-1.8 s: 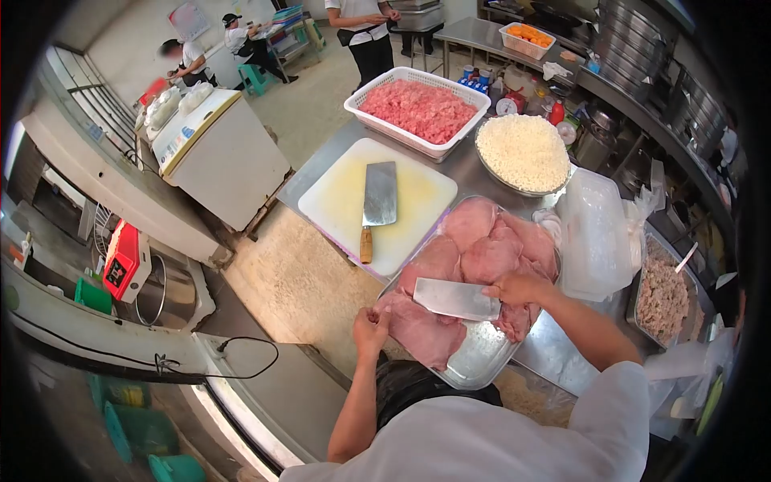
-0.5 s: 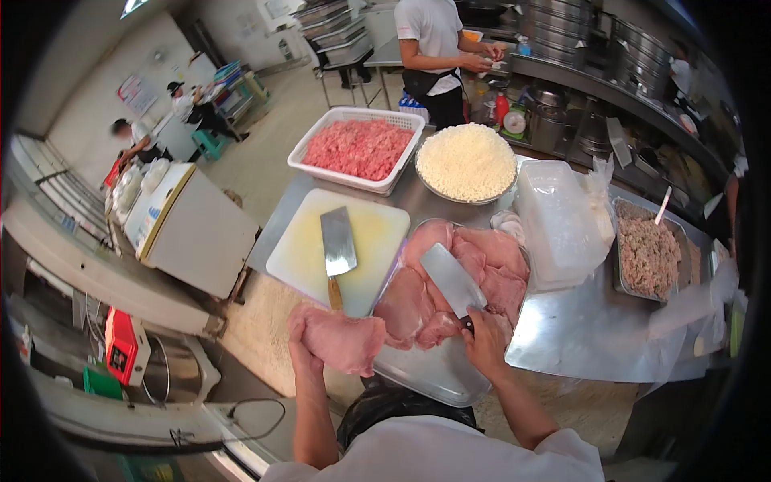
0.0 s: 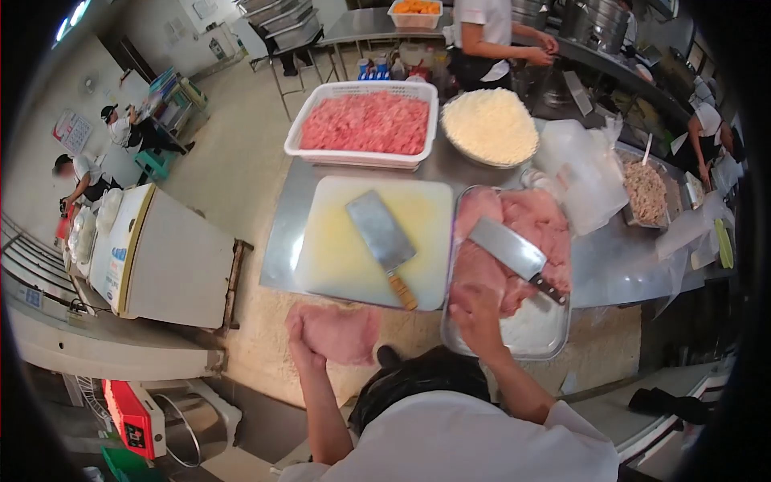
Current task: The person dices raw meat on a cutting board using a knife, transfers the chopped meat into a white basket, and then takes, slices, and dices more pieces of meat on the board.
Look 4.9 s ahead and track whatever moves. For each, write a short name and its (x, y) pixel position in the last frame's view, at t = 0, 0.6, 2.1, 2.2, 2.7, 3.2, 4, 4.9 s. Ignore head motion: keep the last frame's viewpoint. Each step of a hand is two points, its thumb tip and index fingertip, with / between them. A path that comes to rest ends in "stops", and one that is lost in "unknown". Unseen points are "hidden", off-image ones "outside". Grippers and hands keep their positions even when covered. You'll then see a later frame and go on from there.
cleaver with light wooden handle: (383, 236) (383, 234) (409, 250) (404, 244) (377, 238) (376, 234) (369, 227) (367, 208)
slab of raw pink meat: (337, 333) (310, 286) (344, 252) (346, 254) (340, 253) (340, 253) (341, 256) (337, 258)
left hand: (295, 322)/(306, 308) (287, 249)/(289, 240) (344, 265)/(353, 226) (345, 268)/(358, 232) (358, 246)/(369, 233) (359, 244)/(368, 231) (360, 243)/(367, 229) (377, 244)/(384, 247)
right hand: (456, 311)/(461, 291) (400, 300)/(404, 276) (406, 299)/(417, 286) (396, 290)/(410, 284) (380, 280)/(388, 283) (373, 265)/(381, 281) (360, 261)/(375, 269) (357, 266)/(376, 261)

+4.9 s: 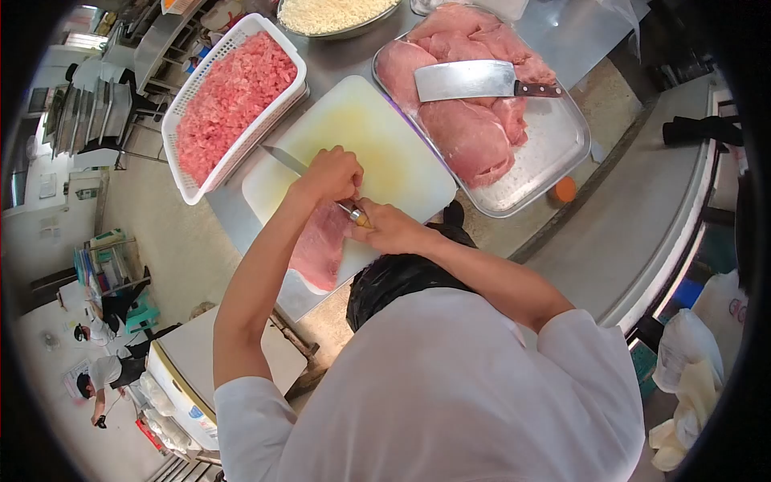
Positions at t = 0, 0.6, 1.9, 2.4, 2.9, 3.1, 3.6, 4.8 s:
cleaver with light wooden handle: (301, 171) (343, 196) (311, 187) (314, 192) (309, 196) (303, 185) (324, 206) (314, 211)
left hand: (343, 192)/(352, 188) (321, 163)/(309, 146) (319, 212)/(315, 192) (318, 212)/(313, 192) (317, 212)/(310, 194) (315, 209)/(307, 192) (273, 147)/(275, 145) (300, 168)/(294, 175)
right hand: (348, 233)/(359, 208) (373, 235)/(379, 213) (339, 217)/(357, 213) (354, 234)/(375, 228) (343, 233)/(366, 226) (334, 219)/(348, 204) (355, 244)/(378, 238) (336, 249)/(356, 236)

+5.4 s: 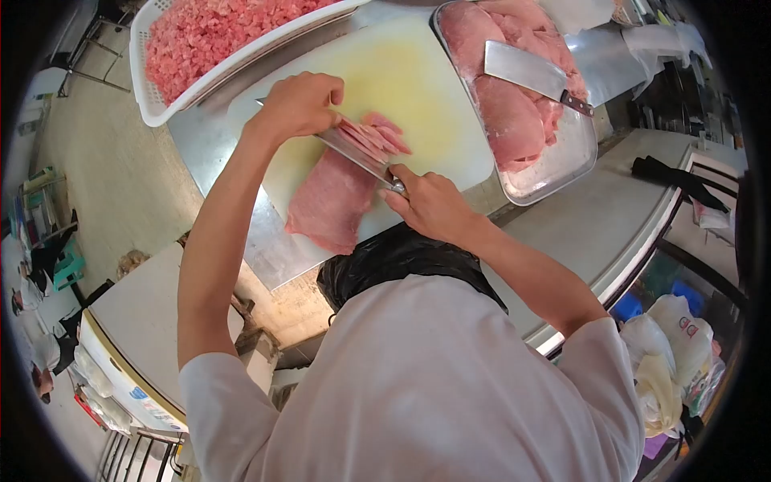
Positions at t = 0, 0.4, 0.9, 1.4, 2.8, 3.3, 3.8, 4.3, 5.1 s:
cleaver with light wooden handle: (337, 143) (342, 145) (350, 150) (331, 134) (384, 164) (434, 194) (396, 183) (352, 165) (366, 181)
left hand: (330, 110)/(327, 106) (375, 115)/(378, 112) (378, 129)/(379, 124) (387, 134)/(382, 123) (333, 125)/(340, 122) (353, 119)/(354, 112) (375, 100)/(361, 109) (321, 109)/(317, 109) (337, 115)/(327, 120)
right hand: (384, 196)/(398, 182) (382, 197)/(396, 180) (384, 199)/(400, 184) (383, 199)/(398, 174) (431, 219)/(436, 199) (490, 253)/(489, 233) (445, 239)/(446, 222) (395, 223)/(408, 207) (410, 240)/(421, 222)

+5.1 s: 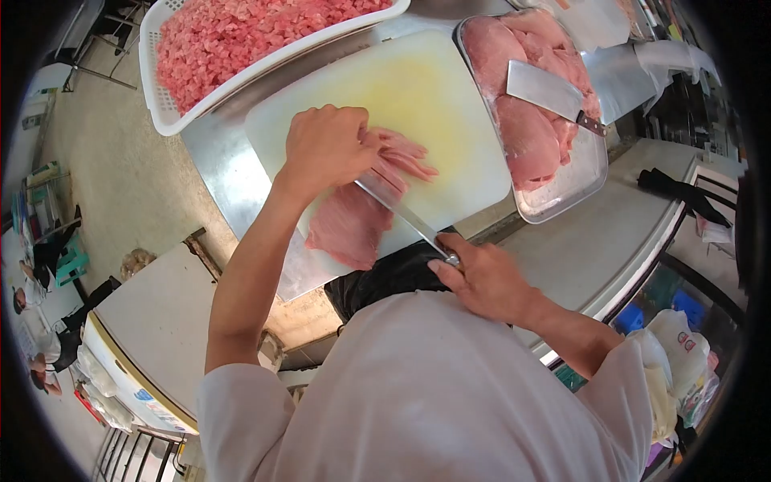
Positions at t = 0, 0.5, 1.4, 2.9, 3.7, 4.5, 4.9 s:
cleaver with light wooden handle: (393, 205) (361, 174) (352, 178) (381, 222) (379, 222) (353, 191) (357, 189)
left hand: (365, 136)/(354, 140) (331, 109)/(322, 111) (321, 115)/(308, 118) (354, 145)/(335, 152) (365, 168)/(357, 162) (320, 129)/(310, 131) (325, 135)/(315, 134)
right hand: (435, 265)/(444, 246) (404, 226)/(413, 209) (391, 229)/(403, 207) (426, 278)/(435, 258) (430, 289)/(436, 263) (394, 241)/(396, 226) (398, 240)/(405, 229)

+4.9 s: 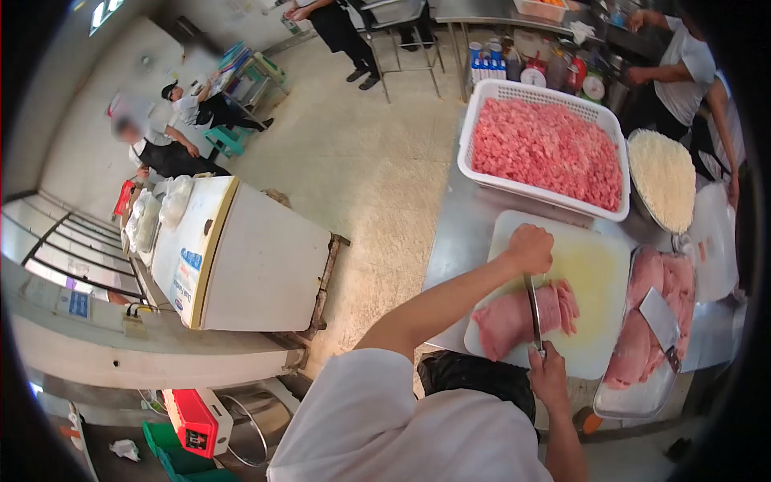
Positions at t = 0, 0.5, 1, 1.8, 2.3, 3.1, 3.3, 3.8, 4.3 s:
cleaver with light wooden handle: (534, 305) (533, 304) (536, 317) (548, 313) (581, 296) (566, 306) (577, 304) (574, 325) (558, 305)
slab of raw pink meat: (506, 321) (506, 321) (506, 321) (507, 322) (550, 313) (538, 321) (539, 319) (537, 312) (537, 312)
left hand: (541, 261)/(536, 256) (538, 260)/(536, 255) (544, 268)/(542, 261) (505, 309)/(504, 299) (546, 301)/(545, 290) (533, 302)/(535, 293) (531, 291)/(532, 282) (590, 269)/(585, 262) (568, 257)/(559, 249)
right hand: (532, 351)/(536, 351) (532, 348)/(533, 352) (536, 359)/(537, 360) (564, 358)/(562, 365) (587, 343)/(586, 352) (566, 354)/(568, 353) (584, 361)/(582, 363) (578, 370)/(578, 372) (560, 345)/(567, 339)

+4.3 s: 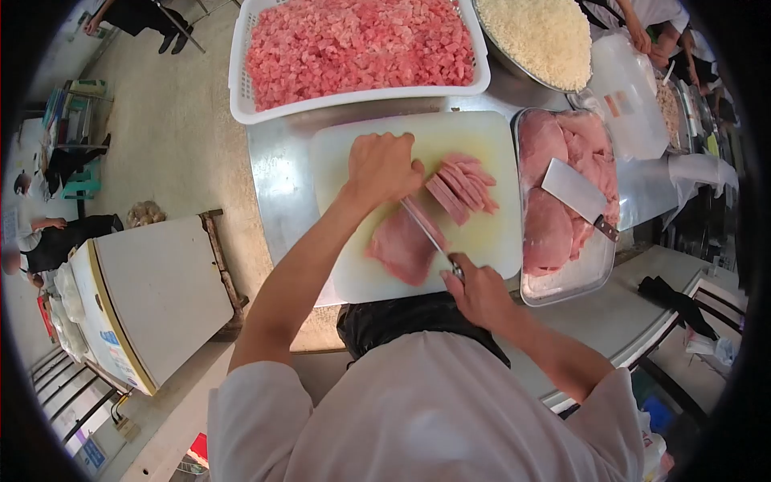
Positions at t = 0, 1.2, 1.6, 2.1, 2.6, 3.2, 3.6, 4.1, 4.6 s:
cleaver with light wooden handle: (424, 224) (424, 202) (421, 212) (424, 220) (464, 264) (437, 242) (415, 215) (448, 250) (431, 237)
left hand: (415, 164)/(400, 156) (412, 216)/(418, 206) (417, 182)/(428, 181) (416, 193)/(420, 192) (450, 175)/(445, 162) (420, 180)/(407, 177) (404, 170)/(393, 162) (404, 193)/(404, 188) (401, 189)/(406, 187)
right hand: (444, 275)/(452, 259) (438, 245)/(439, 223) (435, 251)/(442, 229) (437, 253)/(446, 237) (496, 328)/(498, 315) (464, 293)/(476, 287) (441, 266)/(448, 252) (478, 305)/(482, 286) (459, 284)/(466, 269)

